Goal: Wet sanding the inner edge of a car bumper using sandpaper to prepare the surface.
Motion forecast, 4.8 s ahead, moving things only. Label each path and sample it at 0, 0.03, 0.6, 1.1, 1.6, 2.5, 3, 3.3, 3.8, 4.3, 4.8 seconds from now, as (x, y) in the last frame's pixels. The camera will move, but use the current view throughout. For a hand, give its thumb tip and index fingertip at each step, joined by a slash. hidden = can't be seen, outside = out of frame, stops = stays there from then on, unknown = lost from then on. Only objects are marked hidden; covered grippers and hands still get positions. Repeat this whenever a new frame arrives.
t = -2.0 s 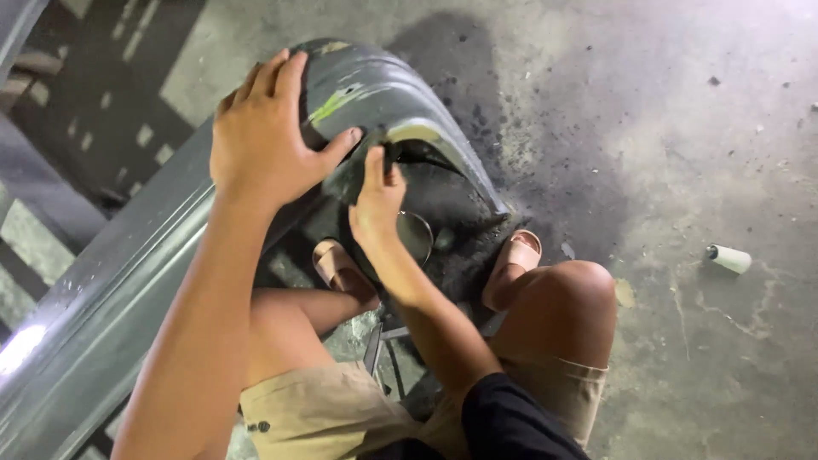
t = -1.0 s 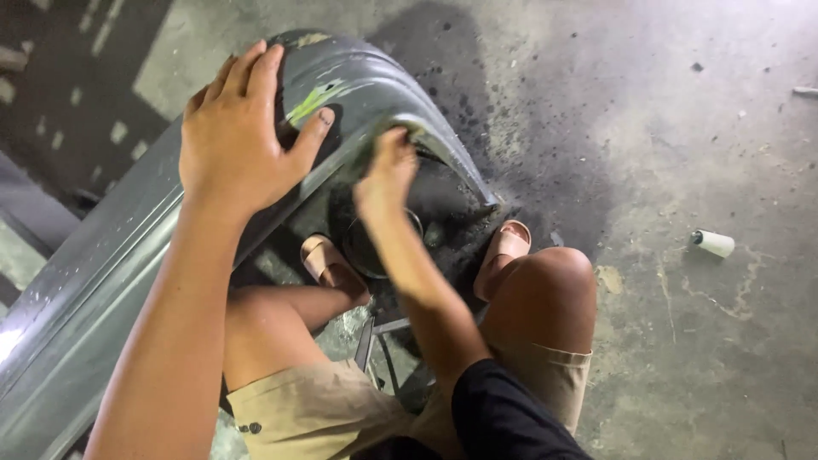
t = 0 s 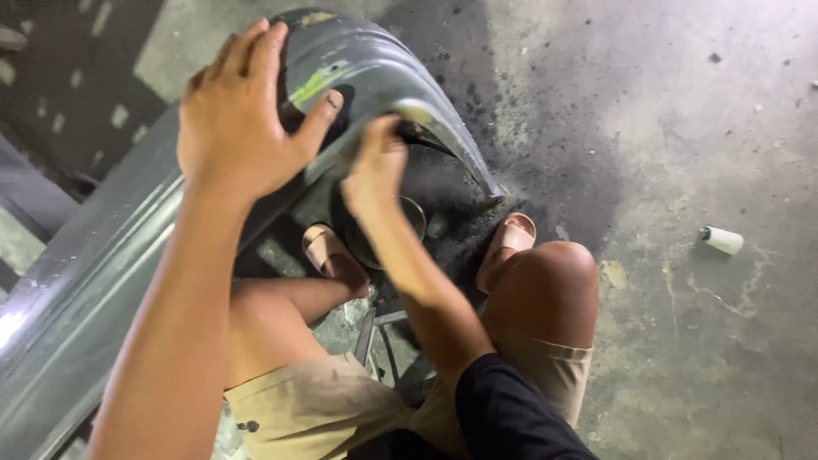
dark sandpaper sheet: (391, 128) (363, 132) (402, 126) (401, 126) (343, 153) (389, 120) (364, 133) (355, 146) (426, 119) (360, 128) (404, 125)
gray car bumper: (161, 204) (165, 202) (164, 201) (167, 202) (165, 205) (170, 185) (175, 195) (173, 188) (176, 203) stops
right hand: (389, 119)/(367, 137) (368, 128)/(359, 152) (398, 116)/(371, 133) (378, 121)/(374, 150) (355, 130)/(356, 169) (399, 110)/(375, 133) (368, 119)/(370, 159) (384, 119)/(349, 151) (434, 103)/(406, 101) (381, 110)/(366, 142) (411, 101)/(393, 131)

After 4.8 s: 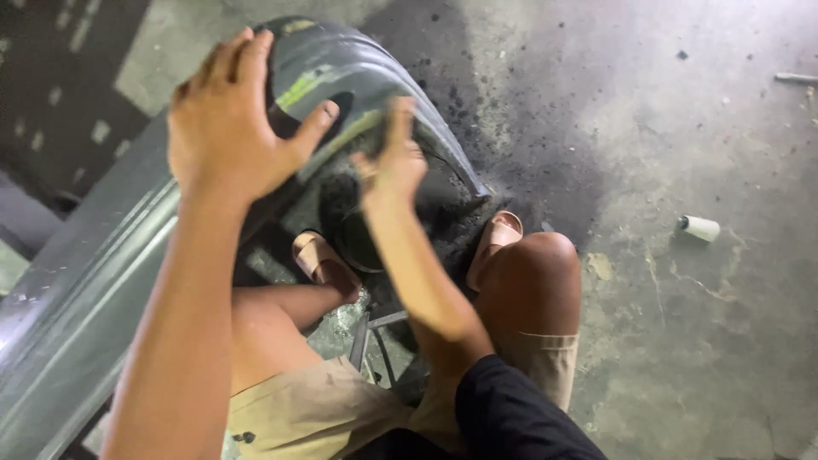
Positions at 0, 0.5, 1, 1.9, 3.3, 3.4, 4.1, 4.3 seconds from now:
dark sandpaper sheet: (386, 128) (384, 130) (352, 135) (351, 146) (409, 190) (415, 208) hidden hidden
gray car bumper: (160, 207) (156, 206) (153, 201) (150, 197) (199, 205) stops
left hand: (327, 107)/(264, 36) (325, 110)/(261, 38) (325, 109)/(261, 38) (324, 106)/(261, 36) (337, 190)/(331, 165) (346, 201)/(335, 178) (369, 229)/(360, 224) (372, 231)/(364, 226)
right hand: (392, 105)/(376, 134) (389, 108)/(384, 142) (362, 117)/(354, 145) (349, 125)/(355, 168) (405, 188)/(392, 173) (420, 185)/(387, 173) (381, 236)/(380, 228) (383, 251)/(383, 250)

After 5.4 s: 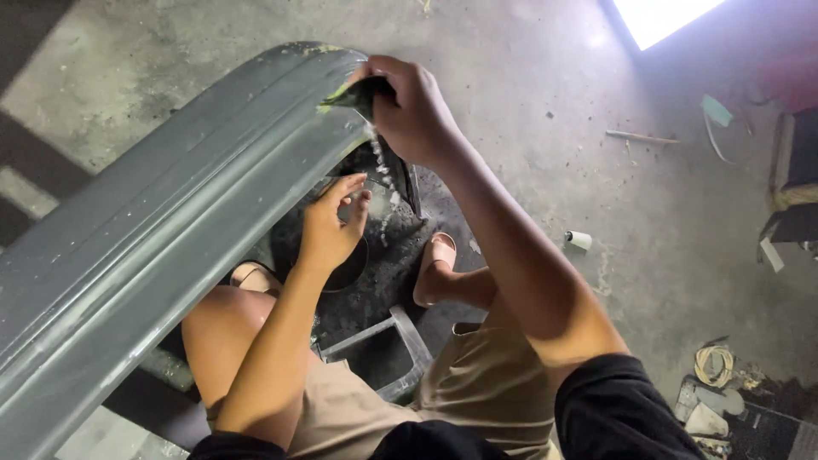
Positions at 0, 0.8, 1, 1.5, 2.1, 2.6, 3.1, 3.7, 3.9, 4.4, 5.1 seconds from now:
dark sandpaper sheet: (360, 97) (441, 175) (448, 165) (457, 157) (466, 153) (448, 146) (403, 136) (391, 126) (381, 133) (375, 120) (375, 126)
gray car bumper: (185, 211) (181, 199) (161, 203) (165, 200) (156, 190) (160, 201) (149, 215) (142, 198) (147, 198) stops
left hand: (365, 196)/(366, 176) (385, 186)/(409, 134) (396, 184)/(418, 136) (362, 194)/(387, 138) (400, 189)/(416, 134) (371, 183)/(387, 123) (354, 138)/(329, 51) (345, 134)/(327, 48) stops
right hand: (386, 96)/(363, 90) (451, 182)/(443, 162) (454, 176)/(450, 154) (461, 170)/(457, 151) (468, 163)/(464, 143) (448, 141)/(443, 127) (404, 152)/(411, 120) (395, 152)/(395, 116) (381, 167)/(395, 123) (374, 177)/(384, 117) (389, 170)/(386, 116)

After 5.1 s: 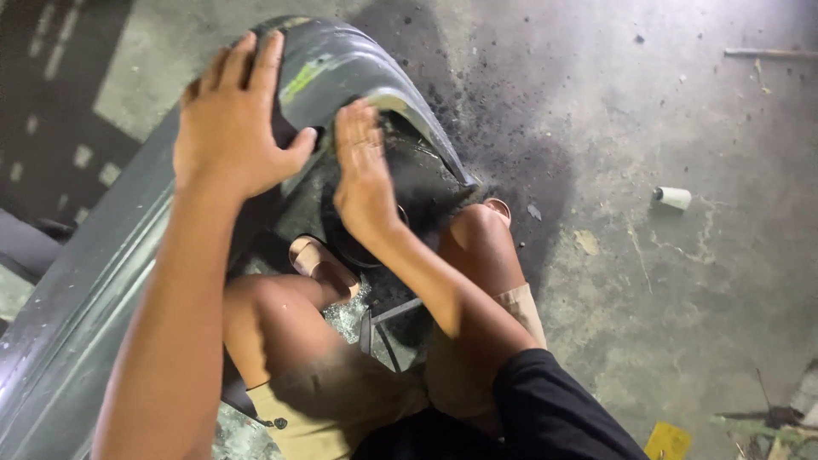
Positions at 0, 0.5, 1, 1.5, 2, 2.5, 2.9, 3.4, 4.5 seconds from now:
dark sandpaper sheet: (354, 110) (374, 97) (386, 100) (396, 123) (380, 95) (376, 105) (385, 98) (358, 102) (398, 93)
gray car bumper: (159, 210) (155, 203) (157, 206) (153, 205) (162, 193) (161, 196) (160, 197) (161, 200) (164, 208)
right hand: (376, 159)/(367, 95) (380, 157)/(392, 90) (383, 166)/(395, 93) (412, 144)/(432, 101) (385, 152)/(385, 93) (371, 160)/(364, 102) (384, 154)/(397, 96) (366, 143)/(382, 90) (396, 124)/(369, 95)

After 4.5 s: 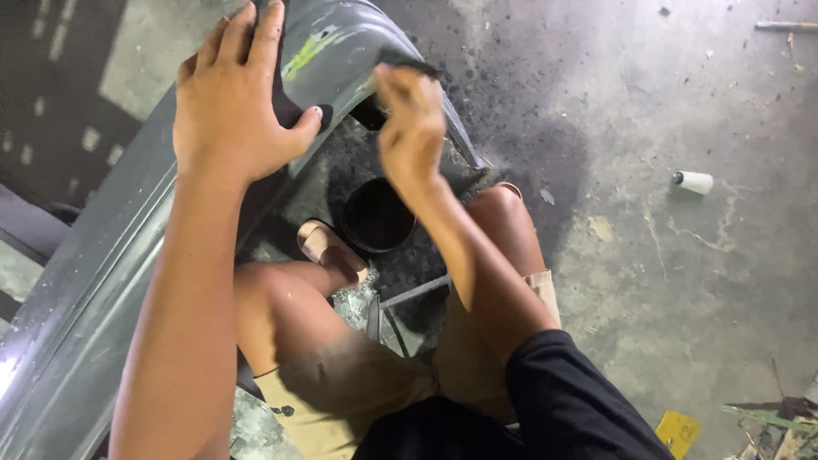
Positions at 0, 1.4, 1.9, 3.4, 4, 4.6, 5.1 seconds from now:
dark sandpaper sheet: (406, 66) (390, 65) (385, 64) (422, 74) (426, 84) (439, 85) (435, 87)
gray car bumper: (161, 189) (156, 190) (160, 187) (159, 180) (166, 172) (211, 138) (198, 151)
left hand: (312, 108)/outside (311, 109)/(270, 3) (313, 110)/(272, 4) (309, 107)/(272, 6) (324, 108)/(274, 3) (395, 78)/(378, 14) (412, 59)/(371, 10)
right hand: (404, 100)/(375, 69) (393, 94)/(368, 83) (389, 91)/(364, 83) (416, 73)/(412, 73) (429, 112)/(435, 70) (445, 106)/(439, 72) (437, 104)/(446, 72)

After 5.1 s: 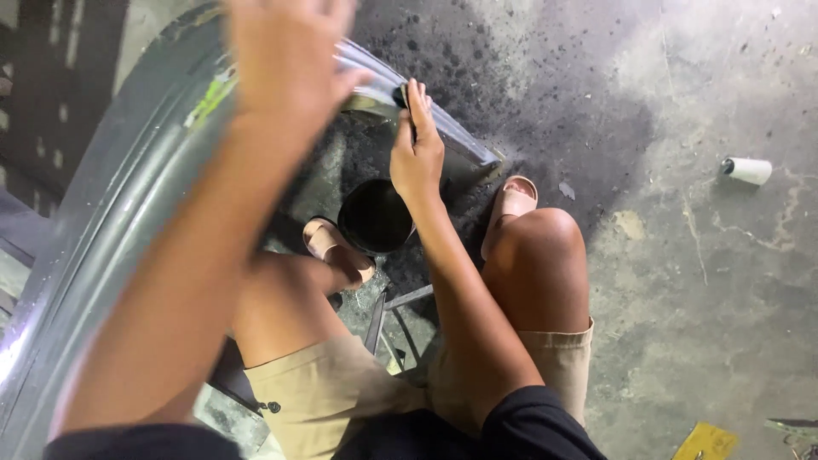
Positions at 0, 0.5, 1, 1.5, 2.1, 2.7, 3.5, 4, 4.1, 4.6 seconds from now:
dark sandpaper sheet: (404, 97) (330, 108) (348, 89) (260, 124) (290, 93) (307, 86) (286, 104) (374, 87) (300, 93) (380, 81)
gray car bumper: (115, 204) (97, 208) (92, 192) (81, 196) (91, 195) (89, 191) (78, 194) stops
left hand: (362, 75)/(309, 21) (259, 67)/(191, 29) (260, 59)/(179, 4) (255, 58)/(178, 10) (244, 45)/(188, 21) (245, 41)/(193, 24) (214, 40)/(202, 2) (218, 36)/(202, 6) (217, 35)/outside (215, 35)/(200, 13)
right hand: (406, 116)/(415, 80) (332, 145)/(342, 93) (336, 120)/(355, 80) (289, 137)/(291, 93) (319, 126)/(322, 77) (310, 128)/(328, 83) (298, 141)/(306, 91) (347, 113)/(367, 70) (301, 135)/(310, 86) (357, 107)/(376, 66)

